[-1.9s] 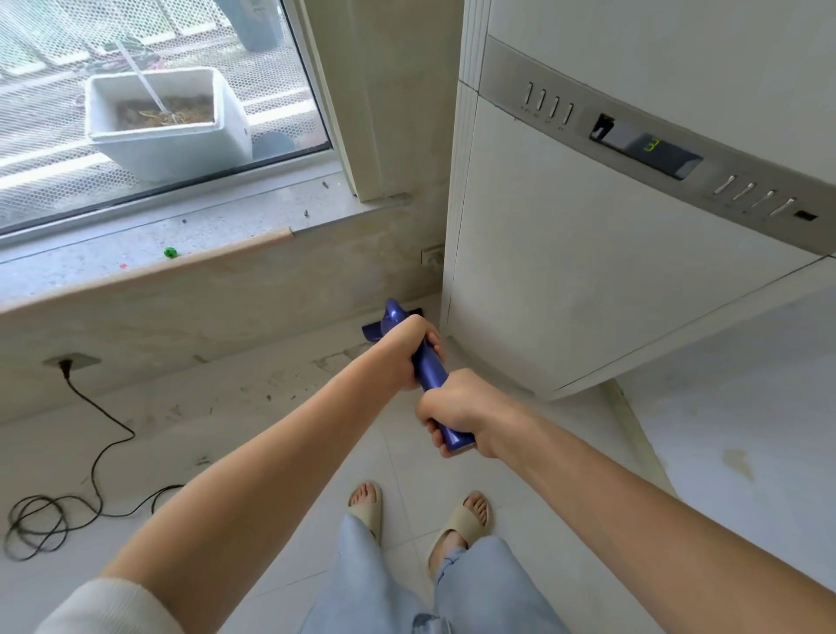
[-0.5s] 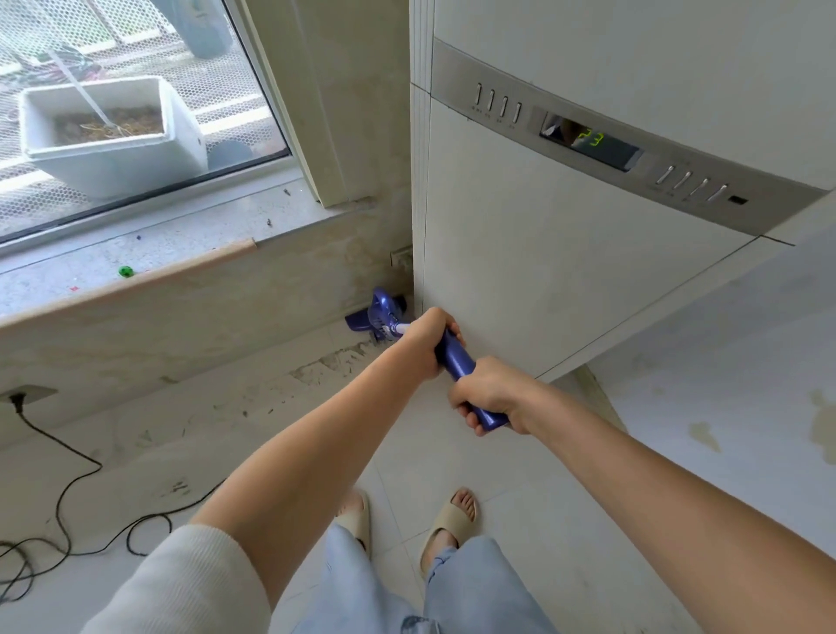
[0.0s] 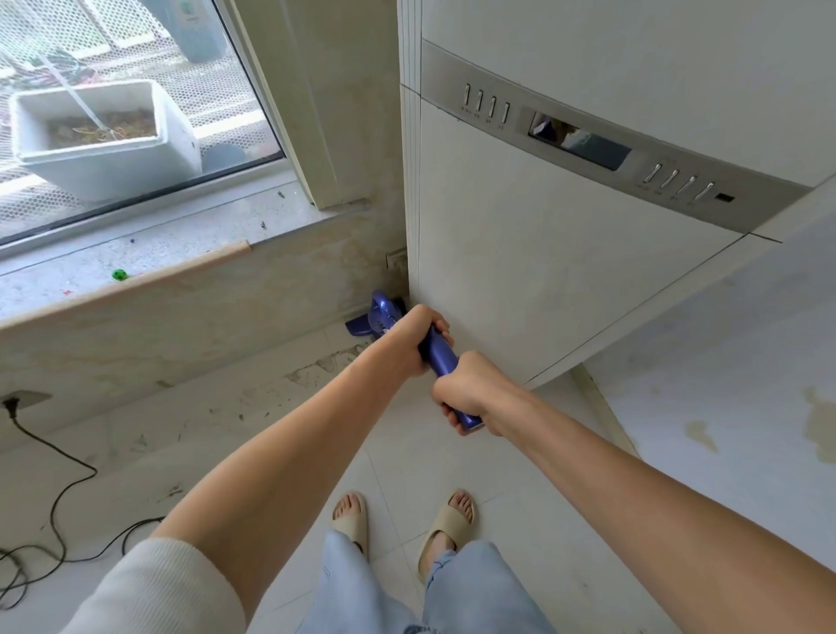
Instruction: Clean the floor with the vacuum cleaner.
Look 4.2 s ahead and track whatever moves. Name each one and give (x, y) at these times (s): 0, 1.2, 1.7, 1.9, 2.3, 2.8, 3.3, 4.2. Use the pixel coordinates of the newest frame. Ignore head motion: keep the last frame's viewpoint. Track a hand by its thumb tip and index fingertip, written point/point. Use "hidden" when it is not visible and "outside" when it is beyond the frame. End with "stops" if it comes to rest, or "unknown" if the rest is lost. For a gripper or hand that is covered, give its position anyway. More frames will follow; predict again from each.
blue corded stick vacuum cleaner: (438, 352) (453, 334) (409, 406) (361, 431) (343, 593) outside outside (543, 552)
left hand: (441, 335)/(436, 328) (456, 313)/(450, 309) (414, 386)/(410, 378) (375, 404)/(369, 397) (369, 541)/(361, 546) outside outside (563, 552)/(572, 550)
right hand: (447, 398)/(438, 391) (435, 374)/(447, 367) (407, 469)/(405, 456) (341, 499)/(342, 485) outside outside outside (482, 578)/(487, 576)

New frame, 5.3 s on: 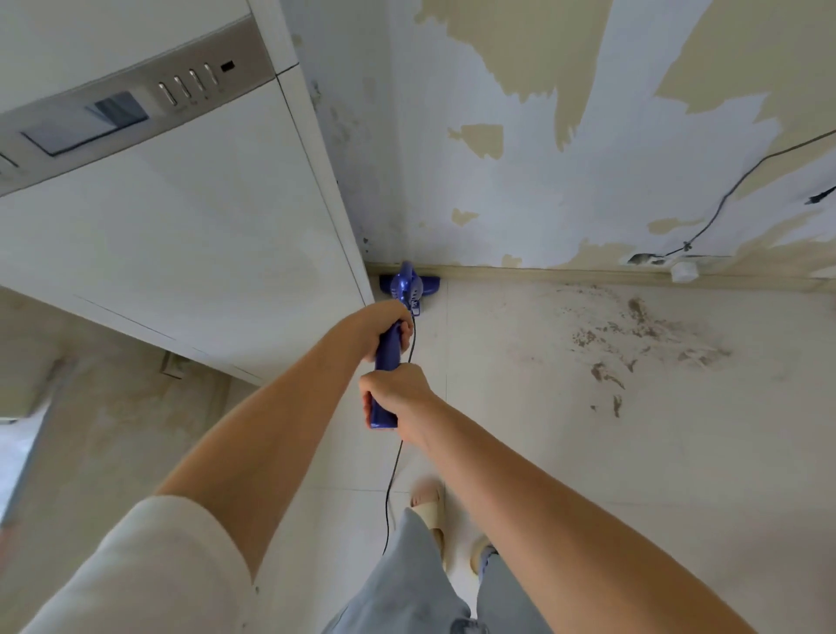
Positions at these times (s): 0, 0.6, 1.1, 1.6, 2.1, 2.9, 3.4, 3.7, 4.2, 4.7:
blue corded stick vacuum cleaner: (389, 346) (385, 355) (490, 355) (483, 339) (524, 370) (557, 358) (560, 378) (572, 355) (619, 353) (692, 336)
left hand: (410, 331)/(406, 322) (408, 339)/(399, 330) (500, 347)/(497, 337) (502, 331)/(492, 321) (543, 358)/(535, 350) (571, 345)/(565, 339) (583, 369)/(574, 358) (585, 342)/(577, 332) (629, 342)/(629, 335) (697, 326)/(692, 315)
right hand: (371, 398)/(366, 387) (366, 411)/(363, 406) (480, 411)/(479, 401) (466, 388)/(466, 380) (510, 423)/(508, 416) (554, 408)/(554, 403) (541, 428)/(544, 418) (567, 404)/(568, 398) (606, 397)/(609, 391) (692, 383)/(700, 373)

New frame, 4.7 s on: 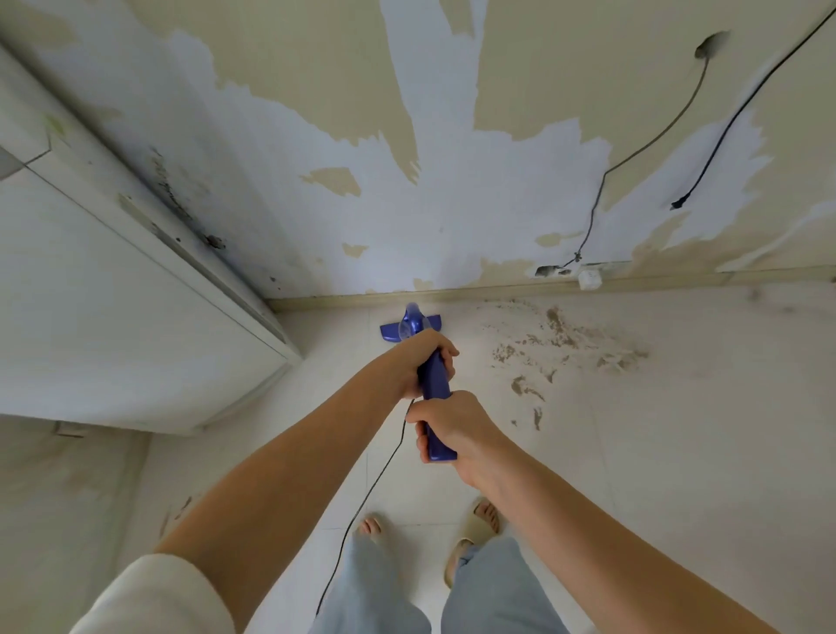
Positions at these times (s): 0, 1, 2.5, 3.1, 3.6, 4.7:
blue corded stick vacuum cleaner: (432, 374) (409, 362) (485, 348) (489, 330) (506, 337) (627, 373)
left hand: (456, 360)/(446, 351) (430, 354)/(423, 342) (496, 342)/(493, 331) (503, 326)/(497, 316) (519, 331)/(515, 321) (636, 358)/(632, 349)
right hand: (414, 425)/(419, 414) (388, 413)/(389, 403) (478, 398)/(475, 390) (477, 376)/(479, 369) (494, 381)/(496, 376) (626, 420)/(625, 407)

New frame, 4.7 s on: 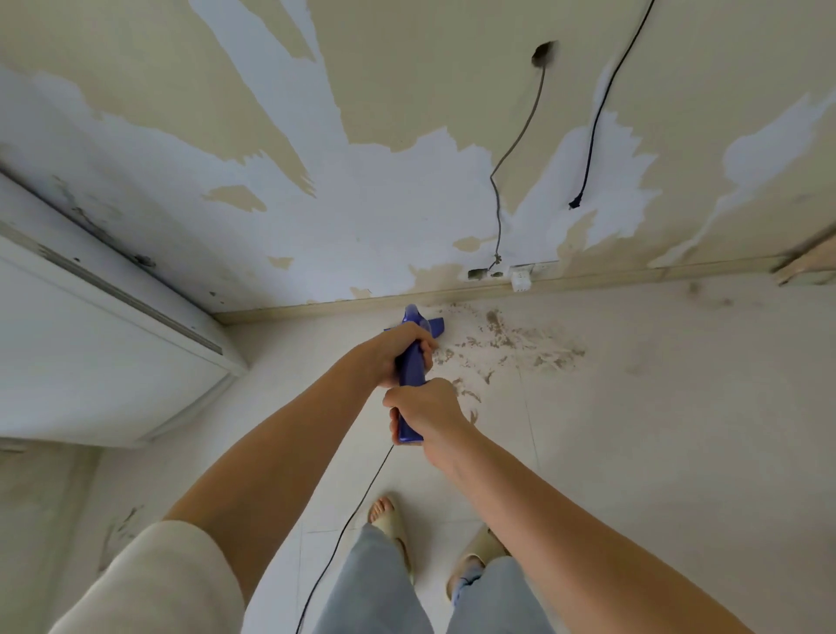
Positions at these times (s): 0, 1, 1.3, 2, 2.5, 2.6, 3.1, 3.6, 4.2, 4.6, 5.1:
blue corded stick vacuum cleaner: (411, 365) (412, 325) (418, 310) (449, 351) (437, 337) (436, 331) (463, 331) (500, 307) (535, 314) (588, 343) (601, 318)
left hand: (436, 351)/(428, 343) (438, 319)/(430, 307) (445, 306)/(435, 296) (466, 343)/(460, 334) (457, 329)/(451, 321) (456, 325)/(451, 317) (484, 325)/(477, 313) (515, 306)/(509, 295) (543, 311)/(540, 301) (597, 339)/(594, 327) (607, 311)/(604, 302)
right hand: (391, 408)/(394, 396) (393, 365)/(395, 353) (401, 351)/(399, 339) (435, 397)/(434, 387) (424, 380)/(422, 372) (425, 374)/(421, 365) (449, 373)/(452, 360) (486, 347)/(484, 341) (529, 353)/(528, 346) (587, 388)/(589, 375) (601, 359)/(604, 348)

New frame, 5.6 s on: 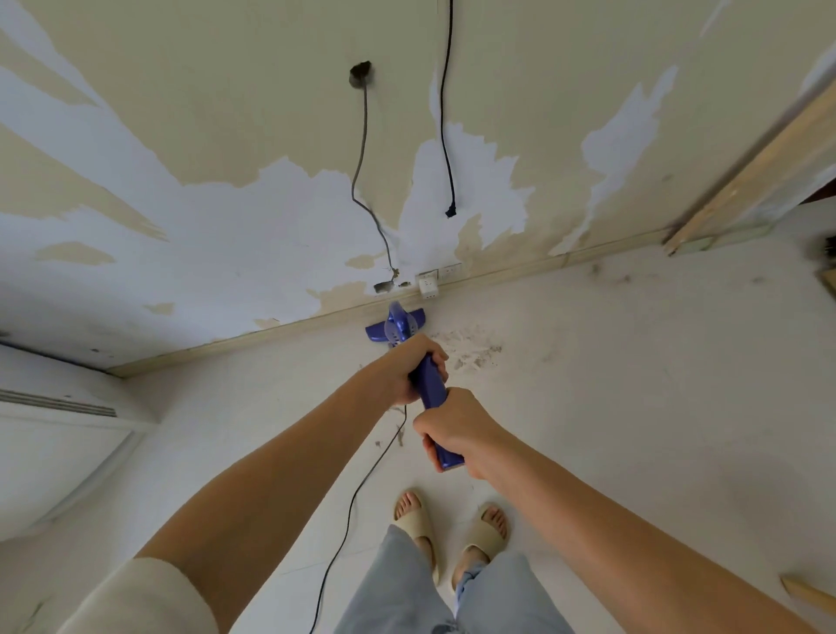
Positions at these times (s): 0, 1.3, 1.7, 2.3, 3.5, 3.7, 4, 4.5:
blue corded stick vacuum cleaner: (427, 376) (450, 379) (477, 355) (494, 336) (591, 345) (593, 345) (571, 336) (596, 333)
left hand: (447, 366)/(439, 355) (464, 365)/(456, 354) (492, 346)/(485, 338) (506, 329)/(501, 323) (596, 329)/(587, 321) (605, 334)/(595, 325) (582, 323)/(576, 316) (601, 319)/(598, 312)
right hand: (424, 429)/(422, 415) (445, 431)/(444, 415) (463, 403)/(462, 390) (484, 382)/(482, 372) (601, 389)/(597, 374) (599, 395)/(594, 378) (577, 382)/(573, 365) (606, 378)/(605, 368)

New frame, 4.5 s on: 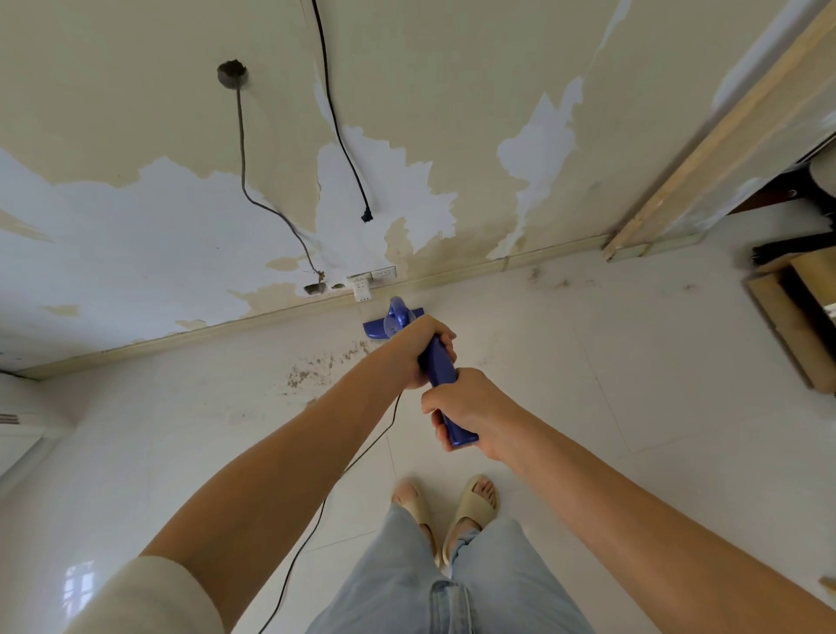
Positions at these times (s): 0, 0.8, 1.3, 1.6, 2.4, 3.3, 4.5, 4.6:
blue corded stick vacuum cleaner: (436, 361) (504, 352) (544, 361) (571, 360) (573, 344) (611, 331) (580, 304) (592, 313)
left hand: (454, 343)/(448, 336) (507, 342)/(505, 334) (553, 348)/(551, 342) (578, 345)/(576, 340) (584, 332)/(573, 322) (607, 319)/(604, 311) (582, 295)/(580, 287) (593, 304)/(591, 296)
right hand: (430, 410)/(429, 400) (499, 403)/(507, 390) (547, 410)/(543, 399) (579, 407)/(575, 396) (578, 388)/(577, 375) (617, 374)/(614, 363) (587, 344)/(581, 336) (599, 355)/(595, 346)

